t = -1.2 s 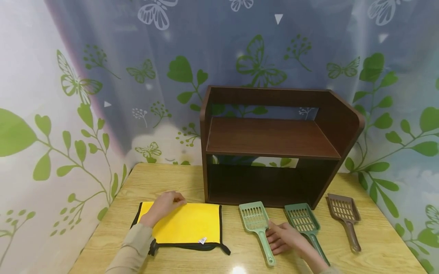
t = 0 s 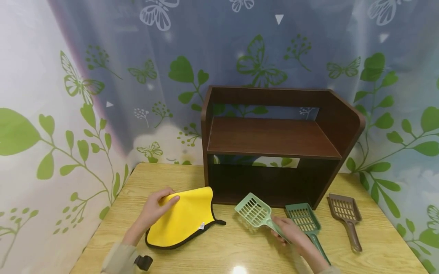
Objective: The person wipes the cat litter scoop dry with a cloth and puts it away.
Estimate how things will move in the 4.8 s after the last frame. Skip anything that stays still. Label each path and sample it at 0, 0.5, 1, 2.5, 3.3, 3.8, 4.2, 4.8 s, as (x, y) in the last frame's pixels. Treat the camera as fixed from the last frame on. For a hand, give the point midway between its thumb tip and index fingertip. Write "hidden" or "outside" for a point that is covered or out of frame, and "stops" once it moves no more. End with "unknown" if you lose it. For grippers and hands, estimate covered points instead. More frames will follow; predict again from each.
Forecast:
yellow cloth with black trim: (182, 218) (180, 210) (190, 202) (206, 206) (210, 207) (213, 214) (210, 210) (208, 204)
light green litter scoop: (259, 215) (260, 209) (261, 206) (252, 210) (250, 215) (249, 212) (250, 208) (253, 204)
left hand: (181, 196) (179, 184) (182, 182) (230, 187) (248, 200) (238, 187) (234, 183) (233, 179)
right hand: (266, 216) (268, 210) (269, 204) (258, 213) (250, 213) (251, 213) (255, 211) (259, 208)

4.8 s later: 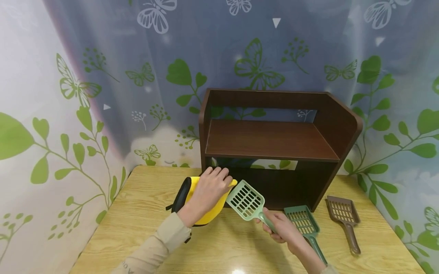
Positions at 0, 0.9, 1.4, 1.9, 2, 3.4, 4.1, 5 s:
yellow cloth with black trim: (206, 207) (221, 208) (214, 204) (208, 210) (208, 211) (221, 217) (213, 224) (216, 212)
light green litter scoop: (252, 206) (253, 210) (255, 205) (257, 208) (258, 208) (252, 211) (255, 207) (253, 218)
left hand: (231, 181) (253, 197) (248, 208) (236, 200) (236, 197) (238, 182) (230, 190) (242, 186)
right hand: (257, 211) (252, 209) (257, 208) (261, 211) (262, 211) (260, 216) (262, 211) (263, 219)

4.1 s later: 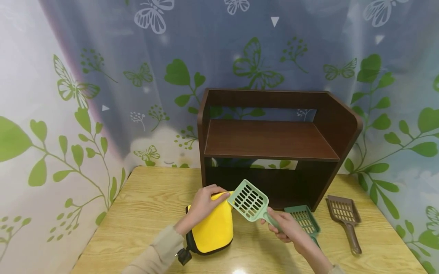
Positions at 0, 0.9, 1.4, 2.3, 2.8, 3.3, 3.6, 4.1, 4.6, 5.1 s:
yellow cloth with black trim: (213, 225) (215, 212) (222, 204) (216, 214) (224, 213) (238, 210) (241, 214) (248, 226) (238, 212) (225, 212)
light green litter scoop: (255, 207) (252, 218) (247, 223) (259, 218) (267, 200) (257, 200) (259, 198) (263, 194) (257, 200) (255, 208)
left hand: (229, 191) (242, 187) (258, 203) (242, 190) (235, 179) (235, 176) (238, 180) (244, 189) (235, 178) (230, 178)
right hand: (262, 211) (263, 220) (258, 220) (268, 215) (271, 207) (259, 208) (259, 204) (262, 200) (259, 209) (261, 215)

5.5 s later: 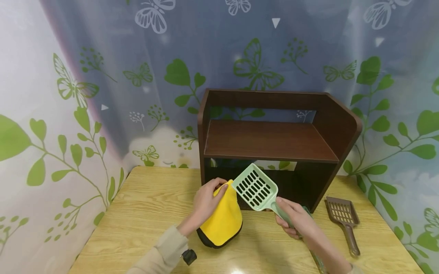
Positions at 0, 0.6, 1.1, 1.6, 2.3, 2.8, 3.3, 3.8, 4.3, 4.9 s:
yellow cloth with black trim: (222, 217) (210, 218) (209, 219) (210, 219) (208, 216) (212, 216) stops
light green litter scoop: (262, 194) (261, 146) (240, 131) (231, 131) stops
left hand: (228, 182) (219, 185) (219, 185) (219, 186) (219, 187) (223, 188) (225, 187) stops
right hand: (269, 199) (265, 156) (241, 140) (231, 135) (247, 133) (280, 157) (308, 197) (320, 224) (310, 234) (306, 230)

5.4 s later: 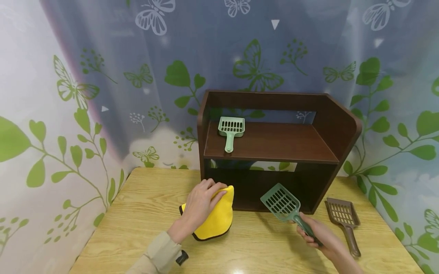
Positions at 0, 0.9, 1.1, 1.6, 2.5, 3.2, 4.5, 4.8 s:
yellow cloth with black trim: (215, 216) (216, 205) (217, 211) (222, 201) (217, 212) (212, 210) (225, 200) (220, 203)
dark green litter scoop: (287, 209) (258, 208) (254, 210) (256, 212) (253, 210) (260, 207) (258, 204) (256, 208)
left hand: (226, 188) (234, 178) (243, 183) (255, 201) (240, 185) (236, 181) (254, 207) (249, 214)
right hand: (290, 213) (263, 211) (258, 211) (256, 210) (257, 210) (266, 209) (262, 206) (261, 208)

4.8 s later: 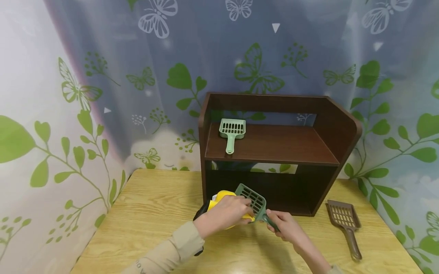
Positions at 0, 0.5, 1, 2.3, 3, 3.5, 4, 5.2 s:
yellow cloth with black trim: (221, 205) (208, 217) (221, 222) (227, 221) (224, 218) (218, 216) (222, 216) (227, 212)
dark green litter scoop: (257, 209) (262, 208) (260, 205) (258, 210) (255, 214) (252, 223) (244, 231) (268, 211)
left hand: (250, 215) (236, 197) (233, 188) (239, 184) (239, 183) (247, 195) (257, 210) (238, 181)
right hand: (262, 210) (267, 211) (267, 209) (266, 214) (263, 218) (266, 223) (260, 227) (274, 216)

